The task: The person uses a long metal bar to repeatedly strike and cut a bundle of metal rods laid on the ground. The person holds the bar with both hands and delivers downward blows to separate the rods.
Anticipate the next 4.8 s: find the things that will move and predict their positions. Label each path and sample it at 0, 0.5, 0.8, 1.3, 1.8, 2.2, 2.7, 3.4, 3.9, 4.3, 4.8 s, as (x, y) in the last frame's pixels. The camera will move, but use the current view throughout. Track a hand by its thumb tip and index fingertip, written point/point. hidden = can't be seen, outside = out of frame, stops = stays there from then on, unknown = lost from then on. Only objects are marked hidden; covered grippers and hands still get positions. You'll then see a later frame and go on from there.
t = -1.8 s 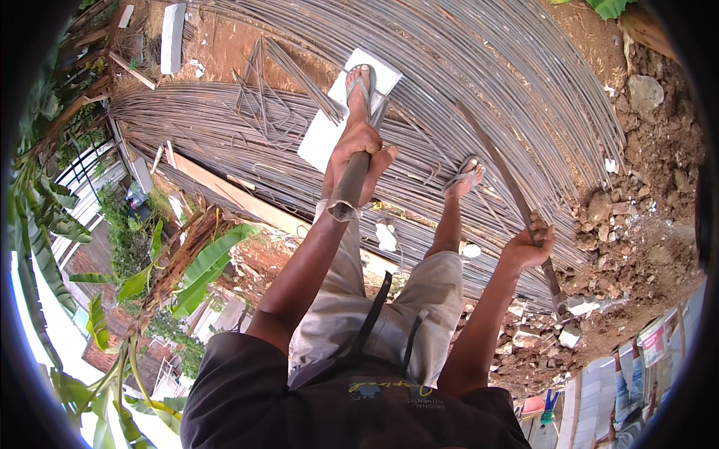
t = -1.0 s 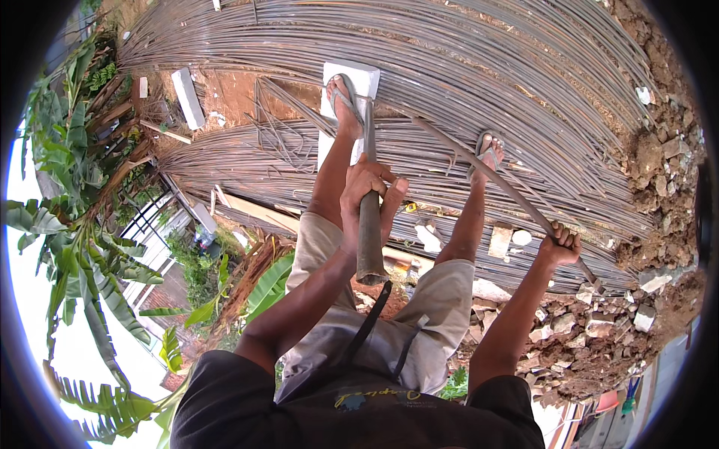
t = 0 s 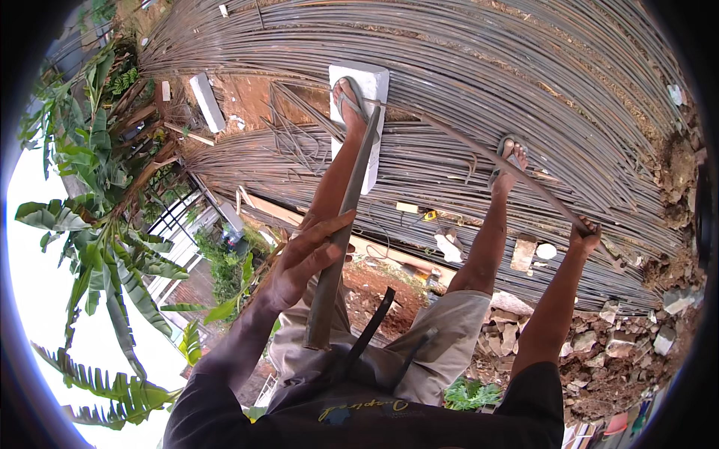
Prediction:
grey metal pipe: (347, 219) (354, 210) (348, 209) (352, 203) (359, 209) (348, 216) (351, 218) (340, 232) (228, 277) (207, 250) (197, 248)
rusty rebar bending bar: (525, 178) (492, 150) (487, 149) (494, 154) (487, 154) (495, 178) (479, 195) (490, 182) (366, 325) (300, 359) (264, 332)
short rebar rod with bent ends: (371, 101) (378, 98) (376, 98) (384, 96) (379, 95) (341, 92) (275, 96) (273, 142) (252, 220) (259, 222) (232, 224)
left hand: (337, 252)/(350, 217) (340, 258)/(352, 252) (330, 254)/(352, 252) (331, 258)/(358, 257) (351, 265)/(365, 276) (365, 262)/(360, 278) (369, 273)/(369, 275) (347, 252)/(346, 229) (208, 280)/(220, 276) (154, 242)/(170, 234) (143, 258)/(163, 252)
right hand: (599, 226)/(592, 229) (572, 183)/(563, 180) (563, 178)/(554, 176) (576, 187)/(570, 187) (574, 190)/(569, 199) (574, 231)/(567, 241) (558, 282)/(545, 295) (582, 271)/(585, 237) (415, 397)/(414, 385) (331, 410)/(341, 414) (284, 389)/(285, 405)

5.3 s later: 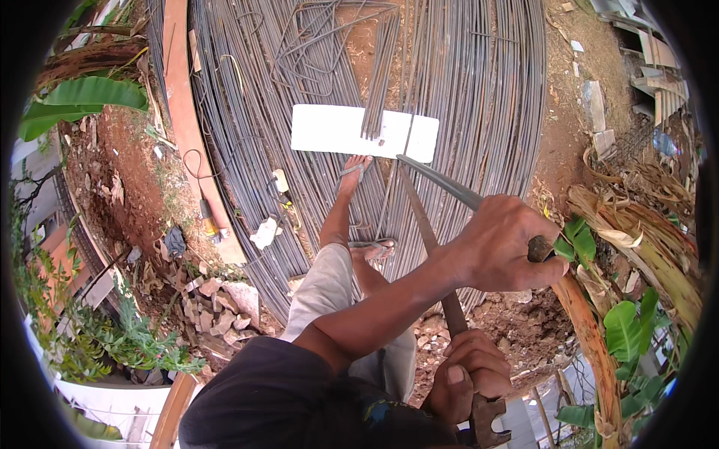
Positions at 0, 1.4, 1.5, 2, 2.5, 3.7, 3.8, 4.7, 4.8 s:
grey metal pipe: (472, 200) (442, 93) (429, 101) (438, 72) (411, 109) (427, 261) (435, 355) (483, 329) (471, 318)
rusty rebar bending bar: (444, 281) (482, 68) (467, 42) (518, 7) (466, 22) (541, 432) (519, 423) (464, 312) (461, 308)
short rebar rod with bent ends: (410, 123) (386, 59) (382, 62) (396, 94) (397, 106) (441, 201) (444, 237) (413, 152) (408, 147)
left hand: (555, 271)/(519, 256) (571, 93)/(537, 105) (549, 109)/(517, 121) (542, 41)/(535, 67) (508, 104)/(496, 122) (403, 239)/(393, 259) (444, 360)/(419, 352) (415, 223)/(407, 225) (364, 205)/(357, 202)
right hand: (451, 378)/(457, 389) outside/(610, 29) outside outside outside (564, 447)/outside (533, 427)/(526, 434) (491, 338)/(486, 334) (479, 331)/(473, 328)

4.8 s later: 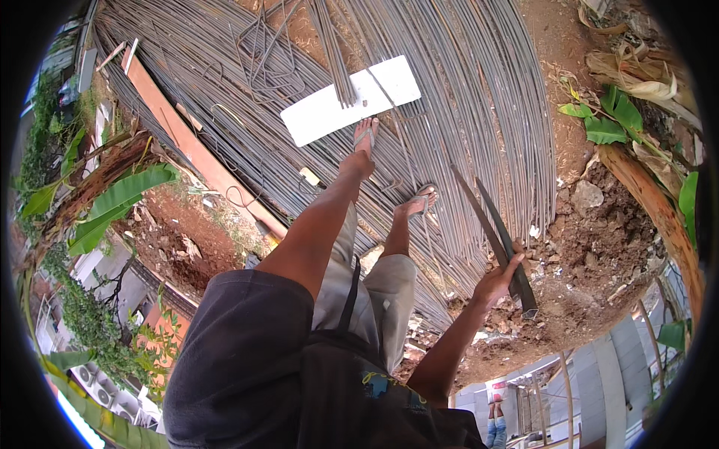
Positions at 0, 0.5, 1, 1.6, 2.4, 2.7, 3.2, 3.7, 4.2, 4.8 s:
grey metal pipe: (506, 241) (476, 205) (482, 213) (493, 229) (344, 176) (336, 160) (342, 148) (353, 120) (365, 75) (391, 28)
rusty rebar bending bar: (490, 232) (476, 205) (483, 218) (495, 232) (501, 237) (483, 233) (461, 221) (443, 232) (443, 247) (421, 205)
short rebar rod with bent ends: (384, 92) (384, 91) (403, 98) (397, 88) (397, 88) (397, 88) (397, 88) (396, 81) (397, 82) (384, 73)
left hand: (369, 162)/(364, 162) (401, 125)/(393, 122) (411, 105)/(407, 106) (468, 209)/(483, 196) (366, 167)/(363, 171) (362, 155)/(358, 155) (378, 140)/(372, 141) (397, 115)/(386, 116) (396, 84)/(389, 78) (399, 15)/(399, 5)
right hand: (517, 255)/(513, 253) (512, 259)/(506, 254) (515, 263)/(510, 258) (500, 254)/(500, 255) (505, 258)/(509, 250) (474, 254)/(477, 248) (445, 242)/(447, 239) (416, 270)/(429, 253) (416, 296)/(434, 284) (421, 261)/(424, 265)

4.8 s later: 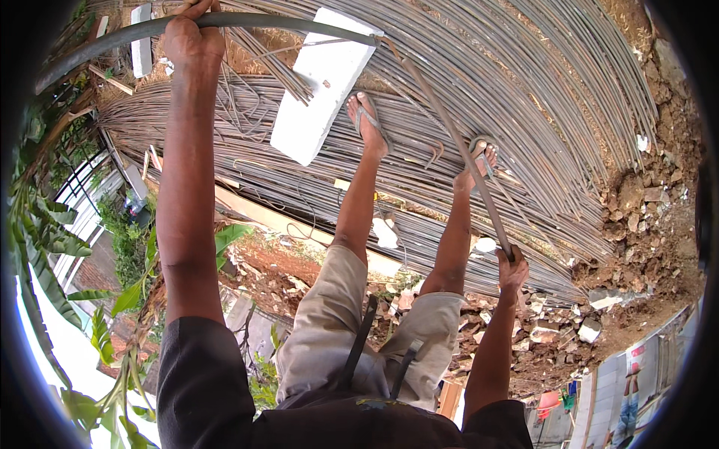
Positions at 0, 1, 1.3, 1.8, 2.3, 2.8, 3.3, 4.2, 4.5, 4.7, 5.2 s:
grey metal pipe: (208, 20) outside outside outside outside (226, 25) (171, 70) (230, 154) (242, 152) (228, 159) (213, 115)
rusty rebar bending bar: (474, 171) (465, 169) (465, 155) (470, 149) (464, 187) (457, 172) (424, 185) (406, 276) (454, 270) (454, 279) (400, 298)
short rebar rod with bent ends: (320, 43) (336, 48) (335, 47) (338, 45) (340, 39) (322, 43) (305, 26) (257, 68) (273, 65) (264, 70) (209, 66)
left hand: (196, 6)/(185, 3) outside outside outside outside (187, 12)/(179, 12) (207, 34)/(218, 40) (239, 98)/(252, 126) (259, 112)/(263, 142) (245, 119)/(246, 150) (228, 78)/(229, 118)
right hand: (499, 251)/(507, 254) (498, 247)/(503, 249) (503, 231)/(509, 231) (518, 223)/(523, 221) (509, 279)/(513, 281) (484, 279)/(487, 284) (423, 302)/(424, 300) (442, 305)/(392, 319) (479, 285)/(444, 296) (456, 302)/(447, 288) (418, 356)/(395, 301)

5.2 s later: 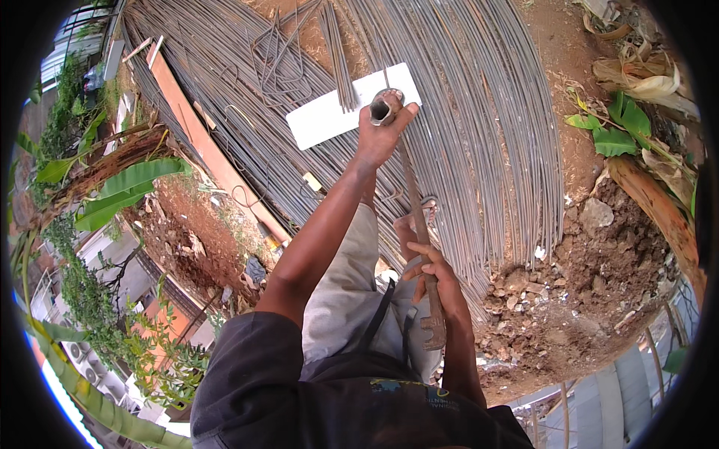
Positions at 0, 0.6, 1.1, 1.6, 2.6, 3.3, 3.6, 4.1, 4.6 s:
grey metal pipe: (384, 112) (346, 112) (393, 190) (401, 207) (405, 120) (390, 158) (415, 224) (485, 228) (513, 200)
rusty rebar bending bar: (424, 241) (412, 236) (421, 232) (415, 206) (350, 110) (491, 260) (535, 363) (495, 249) (490, 215)
short rebar rod with bent ends: (386, 79) (381, 74) (382, 77) (369, 74) (354, 39) (382, 71) (406, 91) (406, 91) (400, 81)
left hand: (411, 110)/(392, 122) (357, 87)/(356, 109) (425, 196)/(403, 204) (426, 250)/(410, 254) (419, 250)/(414, 240) (412, 187)/(395, 191) (447, 240)/(421, 240) (501, 258)/(507, 243) (423, 105)/(406, 114)
right hand: (429, 268)/(412, 246) (414, 340)/(409, 311) (399, 319)/(420, 307) (423, 271)/(433, 274) (273, 190)/(288, 182) (458, 340)/(485, 351) (532, 400)/(554, 394) (494, 260)/(510, 258) (525, 279)/(542, 279)

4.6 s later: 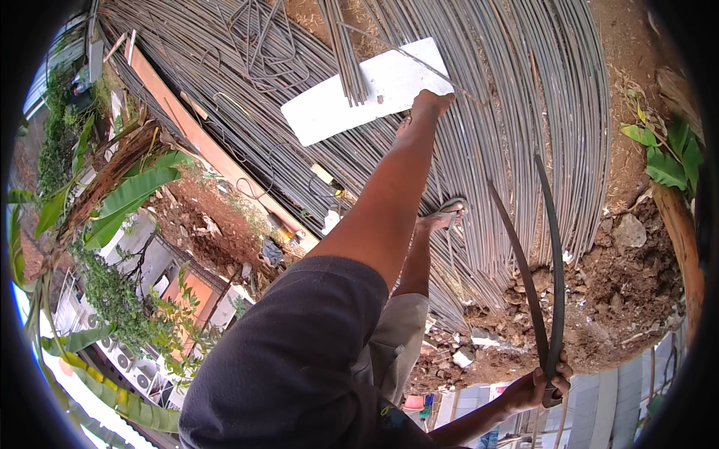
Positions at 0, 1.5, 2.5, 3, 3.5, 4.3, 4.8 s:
grey metal pipe: (558, 269) (568, 238) (549, 256) (555, 269) (544, 279) (510, 313) (401, 247)
rusty rebar bending bar: (528, 283) (534, 255) (528, 266) (531, 269) (532, 281) (522, 352) (528, 349)
short rebar rod with bent ends: (427, 66) hidden (281, 55) hidden hidden hidden hidden
short straight rebar rod: hidden hidden (337, 49) (422, 74) (415, 80) (462, 118) (462, 118)
left hand: (458, 96)/(434, 103) (347, 71)/(336, 71) (361, 72)/(357, 73) (452, 145)/(443, 142) (438, 135)/(434, 129) (509, 276)/(518, 275) (453, 229)/(435, 240)
right hand: (541, 372)/(556, 380) (573, 374)/(588, 375) (565, 383)/(570, 381) (552, 384)/(570, 386) (544, 387)/(561, 390) (507, 372)/(527, 375) (524, 362)/(528, 366)

